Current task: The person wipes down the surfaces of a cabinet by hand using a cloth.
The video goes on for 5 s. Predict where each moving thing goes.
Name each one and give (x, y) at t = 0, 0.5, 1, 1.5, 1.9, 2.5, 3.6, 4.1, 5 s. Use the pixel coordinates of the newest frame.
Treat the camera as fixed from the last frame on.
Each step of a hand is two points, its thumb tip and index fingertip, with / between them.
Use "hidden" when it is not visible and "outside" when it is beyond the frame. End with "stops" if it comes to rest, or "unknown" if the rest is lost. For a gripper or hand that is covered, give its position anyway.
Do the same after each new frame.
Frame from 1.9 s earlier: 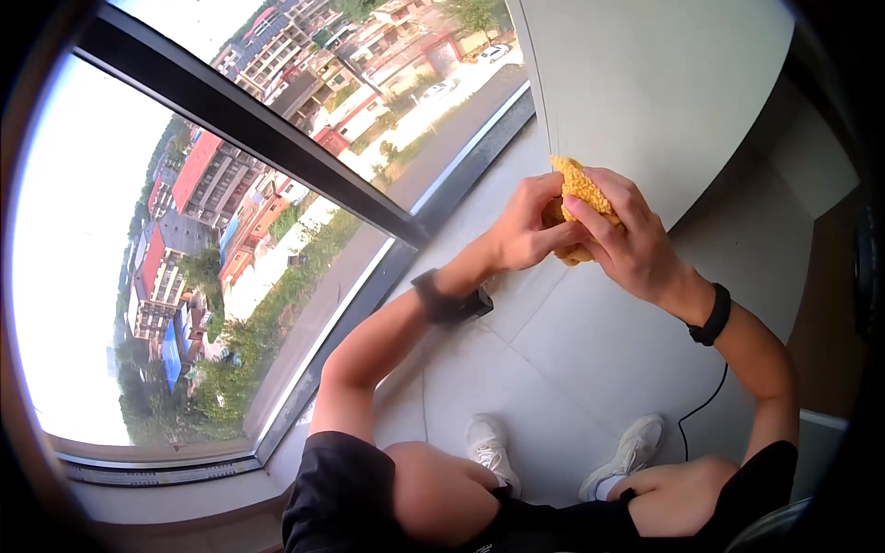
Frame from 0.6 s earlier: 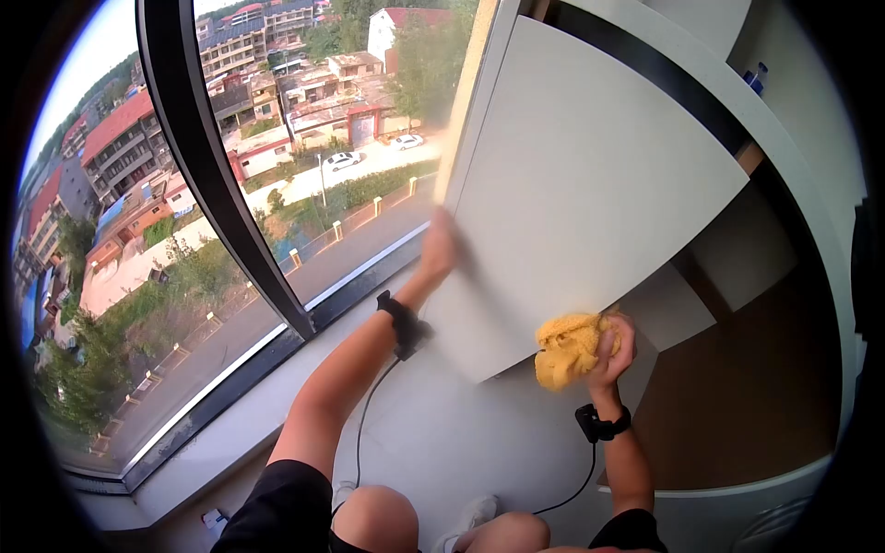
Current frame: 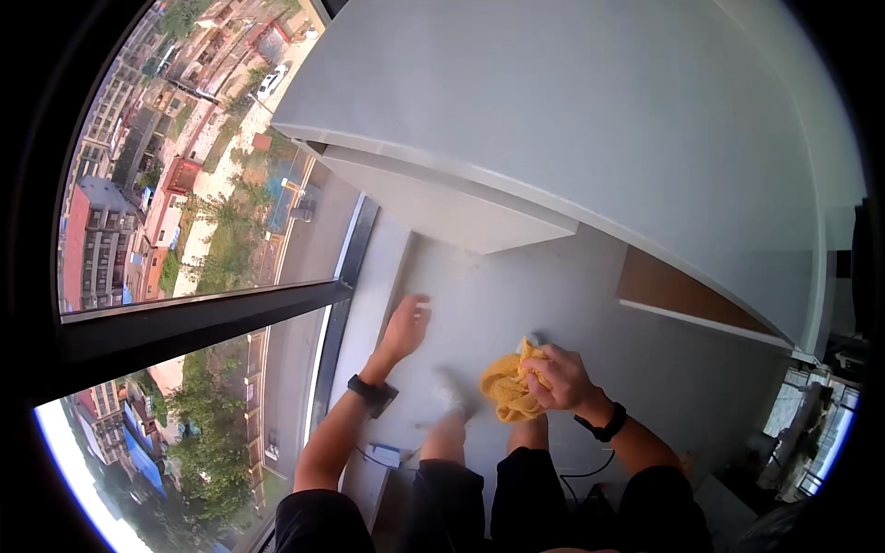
yellow cloth: (512, 386) (526, 194) (524, 202) (488, 213) (485, 215) (506, 216) (501, 151) (507, 132) (496, 154)
left hand: (428, 312)/(425, 299) (488, 278)/(498, 253) (532, 186)/(529, 147) (498, 232)/(497, 193) (490, 235)/(491, 200) (494, 241)/(509, 203) (489, 164)/(493, 137) (503, 139)/(501, 115) (483, 173)/(483, 142)
right hand: (531, 374)/(529, 362) (552, 183)/(550, 159) (550, 159)/(553, 126) (517, 207)/(519, 177) (508, 213)/(511, 185) (531, 235)/(534, 202) (511, 160)/(516, 140) (521, 135)/(526, 117) (511, 155)/(516, 137)

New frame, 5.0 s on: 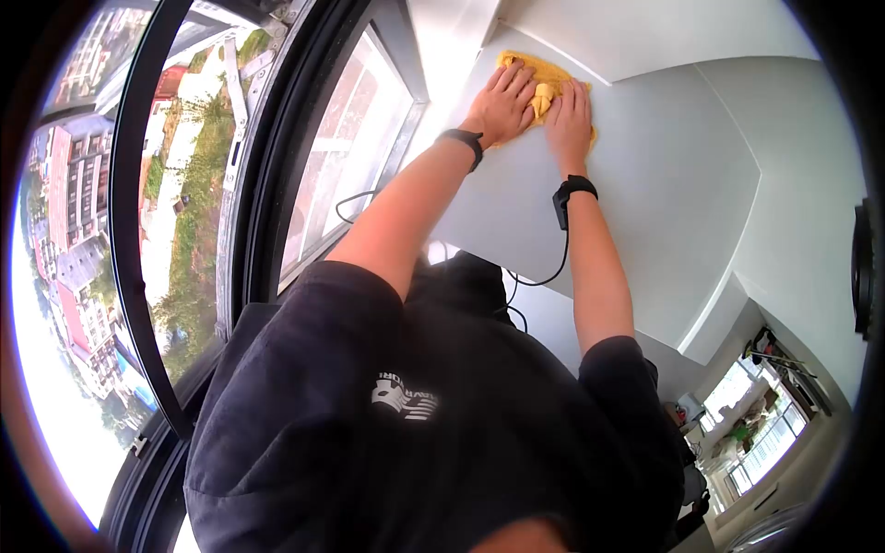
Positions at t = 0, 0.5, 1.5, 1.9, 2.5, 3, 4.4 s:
yellow cloth: (543, 94) (510, 150) (518, 124) (520, 107) (517, 132) (545, 101) (500, 121)
left hand: (531, 108)/(534, 82) (498, 166)/(502, 140) (512, 140)/(513, 122) (514, 122)/(515, 101) (507, 146)/(512, 122) (520, 242)/(523, 228) (484, 160)/(517, 142)
right hand: (556, 98)/(563, 84) (512, 176)/(518, 149) (523, 141)/(531, 121) (525, 123)/(537, 105) (522, 150)/(531, 128) (564, 117)/(572, 100) (497, 167)/(516, 138)

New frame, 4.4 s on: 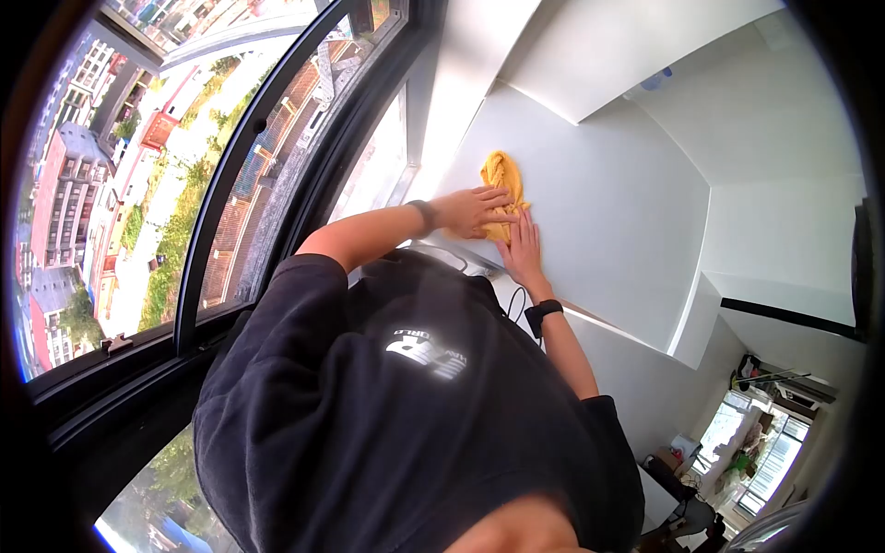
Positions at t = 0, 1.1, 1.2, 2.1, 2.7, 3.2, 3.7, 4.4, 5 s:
yellow cloth: (501, 198) (520, 179) (524, 172) (541, 230) (543, 239) (570, 221) (595, 199) (610, 201) (578, 253)
left hand: (486, 234)/(517, 216) (515, 200)/(525, 177) (519, 193)/(528, 170) (521, 259)/(540, 241) (528, 270)/(549, 248) (562, 252)/(573, 230) (589, 224)/(597, 205) (600, 226)/(609, 207) (567, 281)/(581, 257)
right hand: (496, 241)/(513, 215) (522, 209)/(536, 183) (525, 202)/(540, 177) (556, 275)/(561, 254) (527, 269)/(552, 247) (563, 247)/(591, 230) (592, 221)/(613, 206) (602, 221)/(626, 209) (570, 284)/(597, 265)

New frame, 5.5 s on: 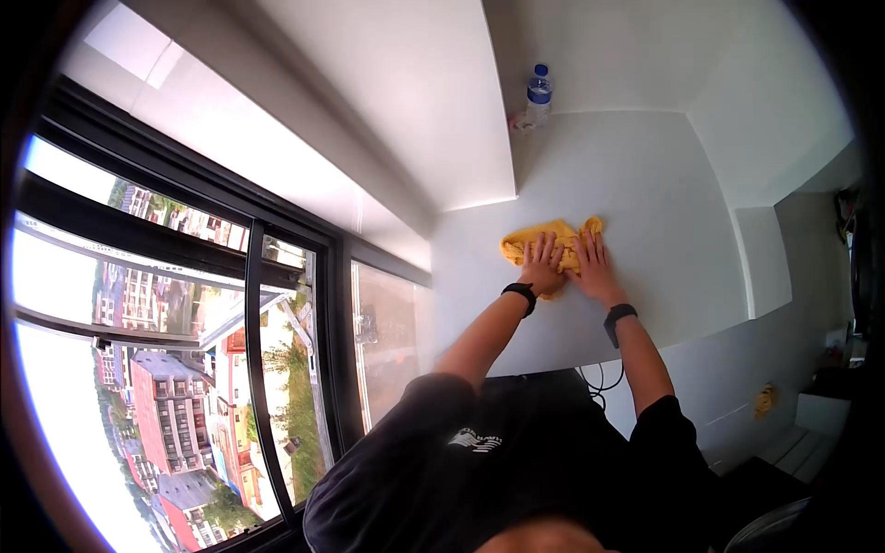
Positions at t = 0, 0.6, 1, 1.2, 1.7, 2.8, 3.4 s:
yellow cloth: (553, 249) (561, 230) (562, 223) (562, 224) (563, 226) (565, 233) (564, 223)
left hand: (568, 275)/(560, 245) (578, 252)/(566, 223) (578, 243)/(566, 214) (576, 243)/(564, 213) (576, 241)/(566, 209) (580, 266)/(572, 231) (578, 245)/(571, 213)
right hand: (566, 272)/(576, 237) (581, 249)/(586, 216) (582, 236)/(584, 206) (582, 233)/(586, 204) (580, 232)/(584, 204) (581, 260)/(591, 223) (578, 237)/(589, 208)

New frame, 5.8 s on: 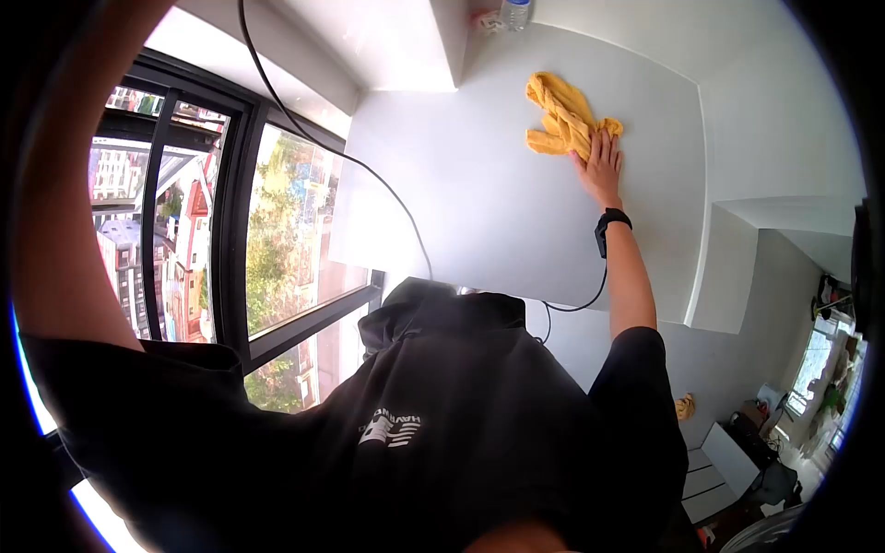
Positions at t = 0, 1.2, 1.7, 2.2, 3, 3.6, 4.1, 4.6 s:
yellow cloth: hidden (469, 24) outside outside stops

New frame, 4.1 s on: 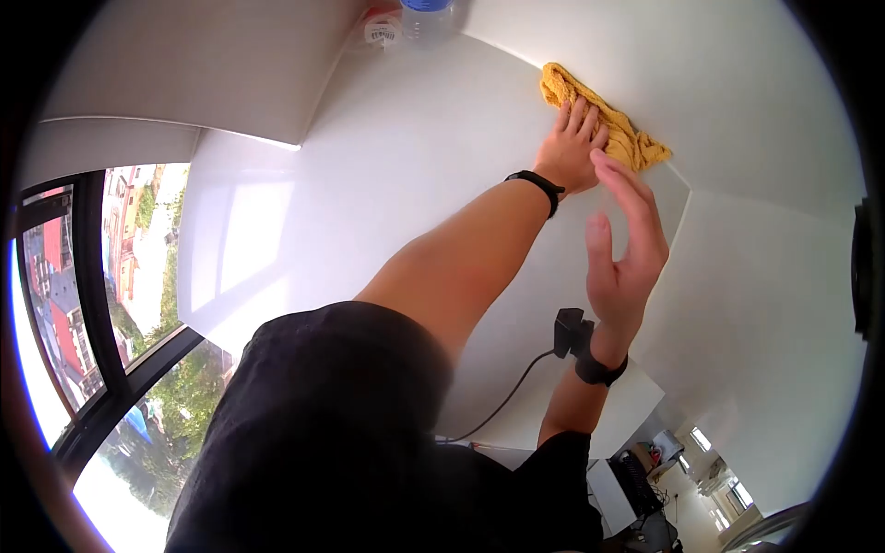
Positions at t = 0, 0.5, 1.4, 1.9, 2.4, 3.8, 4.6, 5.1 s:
left hand: (600, 152)/(599, 125) (602, 143)/(601, 115) (603, 140)/(601, 113) (604, 146)/(603, 118) (606, 146)/(604, 120) (598, 144)/(599, 118) (587, 134)/(590, 110) (592, 131)/(597, 108)
right hand: (584, 207)/(596, 167) (483, 340)/(507, 281) (493, 335)/(516, 330) (468, 365)/(484, 372) (487, 368)/(498, 341) (490, 316)/(520, 306) (626, 482)/(629, 471) (646, 491)/(681, 490)

